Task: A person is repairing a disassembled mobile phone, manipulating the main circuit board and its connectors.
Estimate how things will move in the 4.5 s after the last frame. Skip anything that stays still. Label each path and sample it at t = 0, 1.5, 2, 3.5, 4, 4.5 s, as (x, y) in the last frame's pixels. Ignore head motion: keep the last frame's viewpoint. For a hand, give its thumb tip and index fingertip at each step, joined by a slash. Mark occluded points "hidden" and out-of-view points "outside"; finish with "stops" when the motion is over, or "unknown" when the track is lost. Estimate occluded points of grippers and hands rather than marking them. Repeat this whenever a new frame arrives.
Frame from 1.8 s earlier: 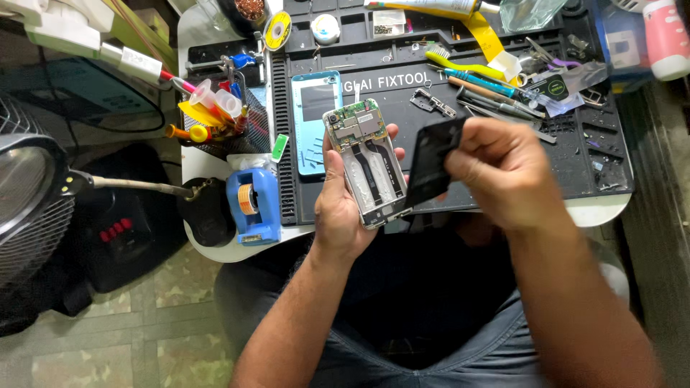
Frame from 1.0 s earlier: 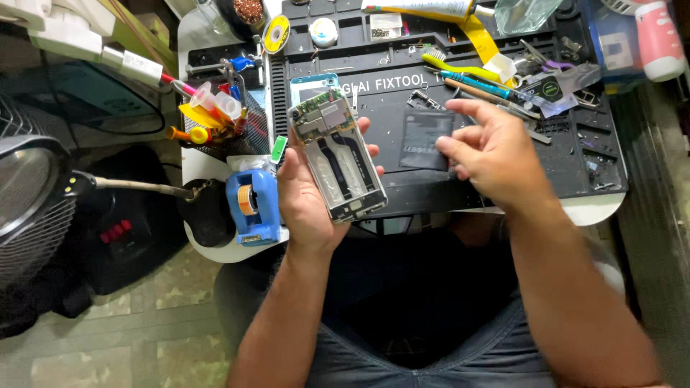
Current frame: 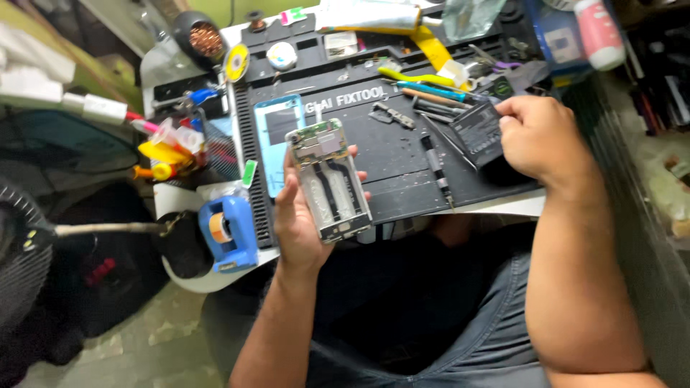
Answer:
opened white smartphone with exposed circuit board: (329, 179) (328, 183) (332, 186) (351, 202) (354, 209) (353, 212)
flat black phone battery: (482, 134) hidden (496, 174) stops
left hand: (295, 180)/(311, 141) (293, 181)/(312, 143) (298, 194)/(300, 139) (338, 192)/(327, 147) (345, 197)/(337, 148) (348, 205)/(343, 147)
right hand: (506, 121)/(497, 112) (455, 162)/(458, 155) (364, 176)/(365, 159) (365, 194)/(348, 188) (362, 201)/(353, 204) (388, 171)/(380, 162)

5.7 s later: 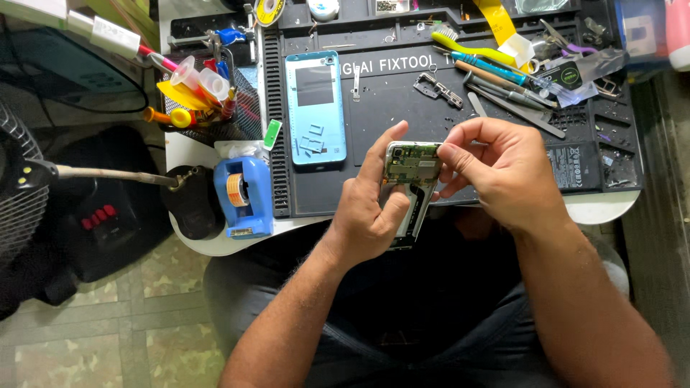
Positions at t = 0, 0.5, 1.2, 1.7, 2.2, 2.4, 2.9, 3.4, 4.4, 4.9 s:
left hand: (397, 195)/(401, 126) (398, 196)/(404, 132) (402, 189)/(404, 125) (410, 196)/(399, 129) (416, 195)/(409, 125) (419, 197)/(412, 129) (417, 196)/(412, 130) (422, 196)/(417, 131) (418, 202)/(423, 134) (419, 201)/(423, 138)
right hand: (438, 146)/(443, 153) (438, 145)/(444, 146) (438, 140)/(443, 146) (436, 142)/(441, 146) (444, 142)/(445, 152) (441, 142)/(444, 150) (442, 141)/(446, 151) (423, 161)/(428, 150) (427, 151)/(425, 150) (433, 151)/(430, 154)

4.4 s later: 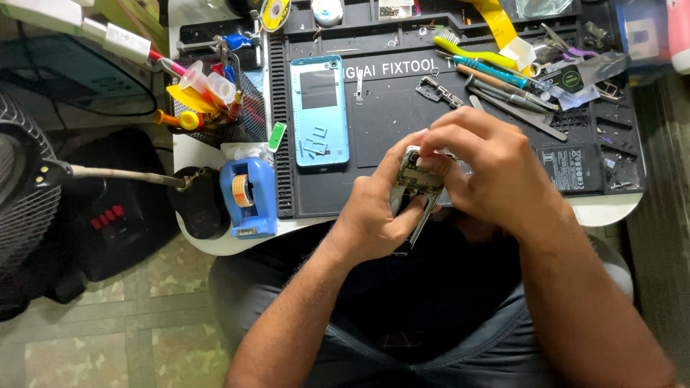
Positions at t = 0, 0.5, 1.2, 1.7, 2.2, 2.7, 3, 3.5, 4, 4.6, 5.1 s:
opened white smartphone with exposed circuit board: (412, 198) (415, 199) (414, 198) (400, 194) (398, 191) (397, 193) (397, 194) (394, 196) stops
left hand: (419, 203)/(424, 136) (420, 202)/(424, 139) (417, 203)/(421, 136) (411, 182)/(397, 125) (410, 188)/(398, 124) (400, 180)/(394, 125) stops
right hand: (428, 153)/(426, 151) (434, 152)/(431, 155) (429, 148)/(428, 148) (423, 163)/(421, 132) (432, 149)/(421, 127) (433, 147)/(418, 126) (432, 158)/(415, 124) (427, 156)/(413, 127) stops

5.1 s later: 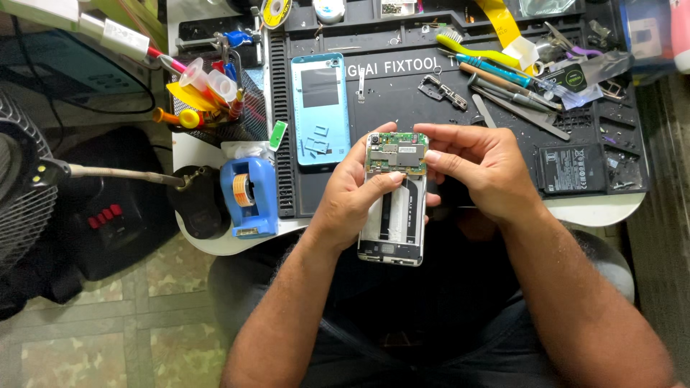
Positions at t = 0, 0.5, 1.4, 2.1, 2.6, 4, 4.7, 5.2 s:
left hand: (399, 176)/(397, 127) (411, 184)/(405, 129) (418, 194)/(412, 128) (417, 193)/(412, 130) (408, 191)/(403, 132) (410, 191)/(404, 128) (414, 188)/(401, 125) (409, 185)/(394, 123)
right hand: (425, 158)/(416, 130) (432, 150)/(431, 138) (437, 150)/(435, 139) (435, 153)/(437, 140) (435, 151)/(437, 138) (438, 153)/(436, 140) (431, 146)/(425, 152) (425, 147)/(425, 158)

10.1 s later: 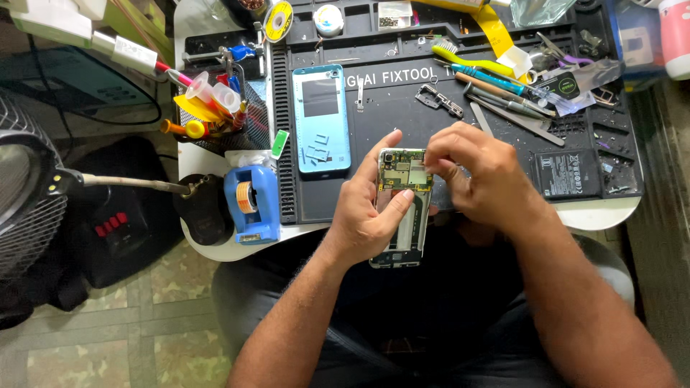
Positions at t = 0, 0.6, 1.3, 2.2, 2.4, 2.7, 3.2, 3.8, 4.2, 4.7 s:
opened white smartphone with exposed circuit board: (402, 207) (394, 204) (399, 202) (356, 206) (351, 204) (359, 206) (401, 211) (419, 223) stops
left hand: (402, 192)/(393, 135) (402, 187)/(394, 133) (406, 190)/(402, 138) (336, 163)/(422, 177) (335, 166)/(414, 145) (354, 173)/(396, 139) (409, 201)/(384, 137) (366, 182)/(398, 147) (390, 182)/(396, 152) (380, 171)/(396, 152)
right hand: (427, 154)/(421, 160) (458, 122)/(474, 121) (442, 149)/(441, 136) (416, 195)/(408, 149) (417, 202)/(411, 175) (415, 171)/(421, 160) (422, 173)/(415, 151) (432, 176)/(418, 154) stops

